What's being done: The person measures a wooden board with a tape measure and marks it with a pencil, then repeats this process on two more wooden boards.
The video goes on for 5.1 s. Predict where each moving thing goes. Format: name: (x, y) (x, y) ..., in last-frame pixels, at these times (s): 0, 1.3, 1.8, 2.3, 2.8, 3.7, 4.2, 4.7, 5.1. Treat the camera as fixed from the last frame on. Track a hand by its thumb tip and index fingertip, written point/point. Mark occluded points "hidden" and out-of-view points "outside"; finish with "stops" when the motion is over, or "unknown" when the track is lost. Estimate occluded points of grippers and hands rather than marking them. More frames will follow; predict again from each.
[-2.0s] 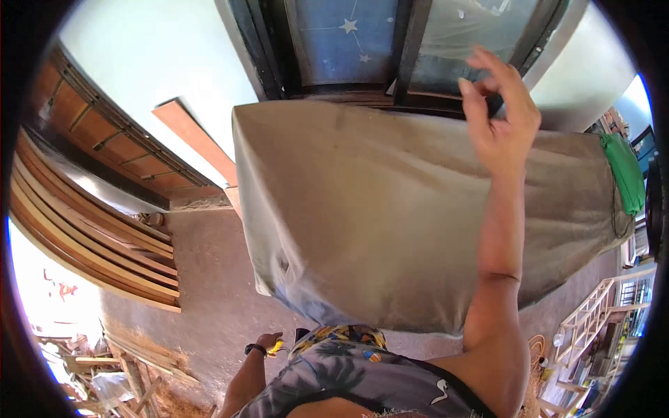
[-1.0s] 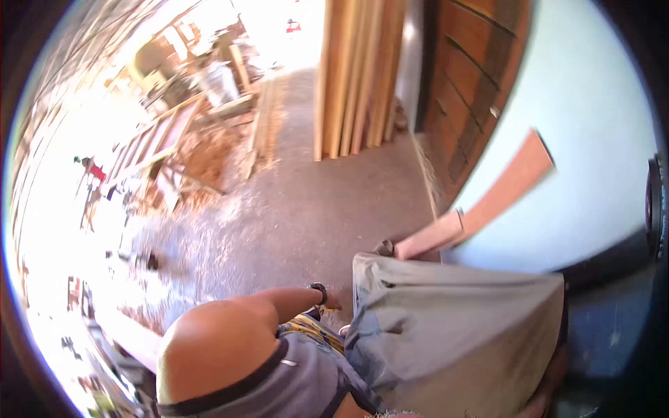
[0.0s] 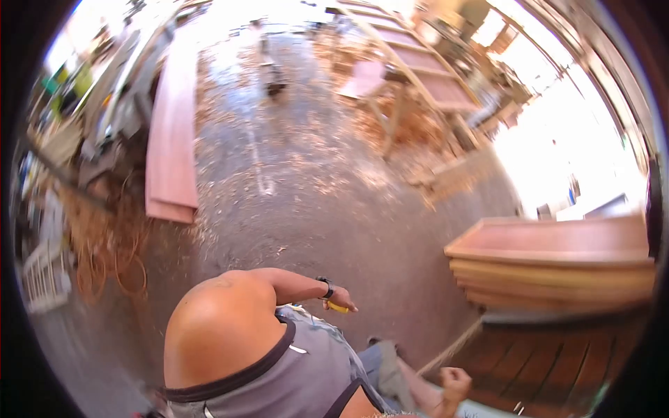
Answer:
yellow tape measure: (338, 306) (255, 105) (228, 64) (208, 40) (189, 46) (170, 20) (166, 25) (170, 16) (171, 14)
left hand: (355, 310)/(344, 310) (258, 111)/(258, 115) (230, 64)/(226, 71) (209, 50)/(207, 54) (190, 44)/(189, 47) (171, 19)/(169, 22) (164, 24)/(163, 27) (170, 15)/(168, 18) (171, 13)/(170, 16)
right hand: (448, 373)/(447, 373) (289, 71)/(287, 73) (299, 29)/(297, 28) (274, 5)/(273, 5) (250, 4)/(251, 5) (245, 14)/(244, 15) (239, 8)/(237, 9) (231, 7)/(230, 9) (220, 7)/(218, 9)

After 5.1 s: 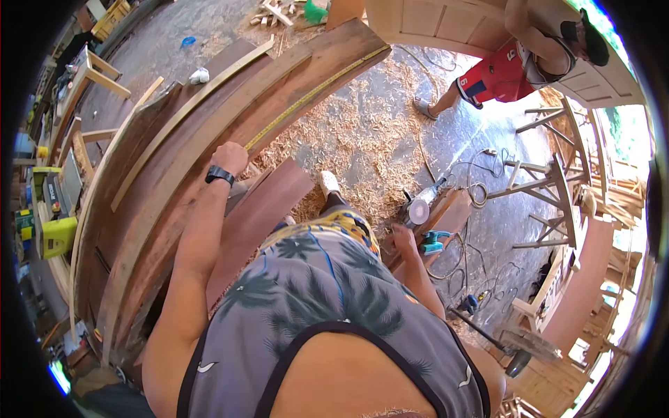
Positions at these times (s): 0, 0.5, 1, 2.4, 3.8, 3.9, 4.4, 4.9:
yellow tape measure: (243, 150) (232, 156) (232, 158) (231, 158) (232, 158) (232, 159) (234, 157) (217, 176)
pencil: hidden hidden (369, 55) (358, 62) (362, 61) (363, 62) (384, 126) (400, 191)
left hand: (240, 152)/(236, 155) (236, 155)/(227, 154) (238, 156)/(228, 156) (238, 155)/(229, 156) (239, 155)/(230, 154) (239, 155)/(230, 155) (240, 154)/(231, 154) (224, 175)/(215, 175)
right hand: (393, 235)/(389, 227) (402, 109)/(390, 104) (373, 51)/(369, 55) (361, 59)/(358, 63) (362, 60)/(360, 64) (365, 63)/(363, 66) (406, 179)/(409, 183) (403, 197)/(402, 201)

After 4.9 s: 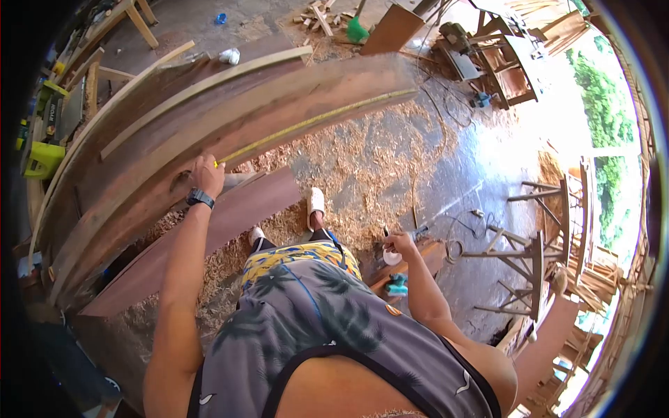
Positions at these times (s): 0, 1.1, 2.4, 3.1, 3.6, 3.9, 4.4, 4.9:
yellow tape measure: (215, 164) (87, 281) (58, 297) (58, 296) stops
pencil: (386, 232) hidden hidden hidden hidden hidden (76, 315) (59, 288)
left hand: (223, 166)/(214, 163) (87, 280)/(86, 277) (58, 298)/(57, 296) (58, 297)/(57, 294) (63, 293)/(63, 292) stops
right hand: (386, 239)/(385, 242) (282, 365)/(281, 367) (193, 388)/(194, 386) (197, 412)/(197, 413) (160, 399)/(160, 399) (146, 381)/(149, 382) (76, 317)/(78, 315) (59, 289)/(60, 288)

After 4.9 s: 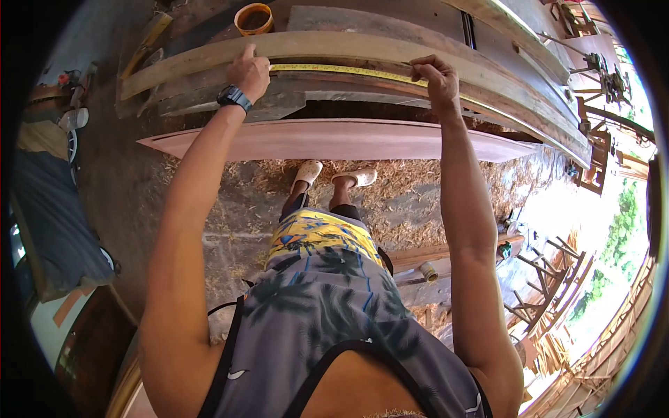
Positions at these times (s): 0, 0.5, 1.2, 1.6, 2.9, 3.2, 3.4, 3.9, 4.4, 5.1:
pencil: (410, 64) (424, 60) (401, 73) (398, 73) (398, 74) (409, 69) hidden hidden hidden hidden
right hand: (420, 66)/(412, 64) (435, 61)/(427, 60) (406, 71)/(399, 72) (403, 71)/(397, 72) (405, 72)/(398, 71) (413, 71)/(411, 74) (430, 103)/(430, 108) (396, 268)/(396, 270) (374, 278)/(371, 280) (376, 276)/(371, 278)

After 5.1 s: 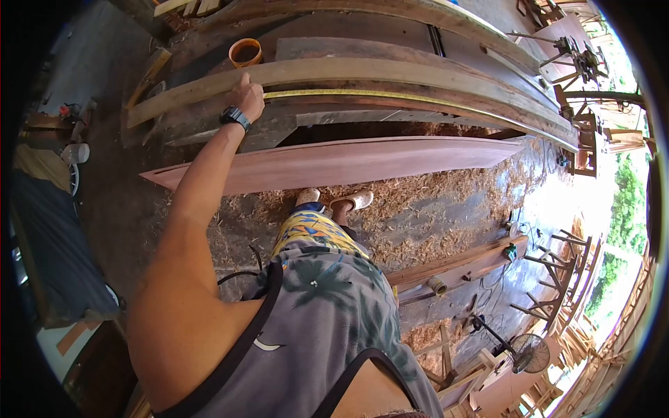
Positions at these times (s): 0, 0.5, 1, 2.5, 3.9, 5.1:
yellow tape measure: (260, 96) (261, 95) (264, 111) (305, 208) (213, 90) (212, 90)
left hand: (259, 92)/(257, 92) (260, 93)/(260, 92) (267, 112)/(264, 114) (311, 208)/(306, 209) (215, 90)/(213, 87) (215, 89)/(213, 87)
right hand: (383, 289)/(378, 292) (384, 284)/(379, 287) (403, 252)/(399, 254) (411, 172)/(401, 168) (389, 267)/(387, 266) (386, 263)/(384, 262)

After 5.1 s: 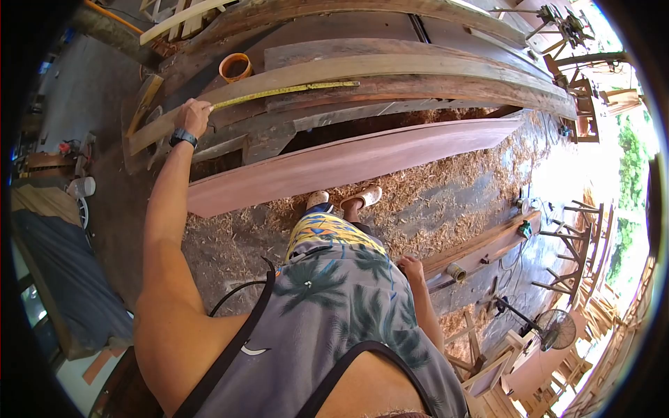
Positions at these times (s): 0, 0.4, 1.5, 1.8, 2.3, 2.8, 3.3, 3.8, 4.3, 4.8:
yellow tape measure: (208, 108) (218, 106) (260, 96) (268, 94) (268, 95) (268, 95) (269, 94) (270, 94) (268, 94) (263, 93)
pencil: hidden hidden hidden hidden hidden (435, 99) (420, 82) stops
left hand: (210, 107)/(208, 105) (221, 104)/(219, 102) (261, 92)/(259, 92) (270, 91)/(266, 90) (269, 92)/(266, 92) (270, 94)/(267, 93) (270, 94)/(268, 90) stops
right hand: (402, 255)/(400, 254) (402, 256)/(400, 254) (410, 249)/(410, 247) (414, 245)/(413, 244) (432, 195)/(426, 198) (444, 99)/(436, 98) (425, 82)/(420, 82) (419, 83)/(416, 82) stops

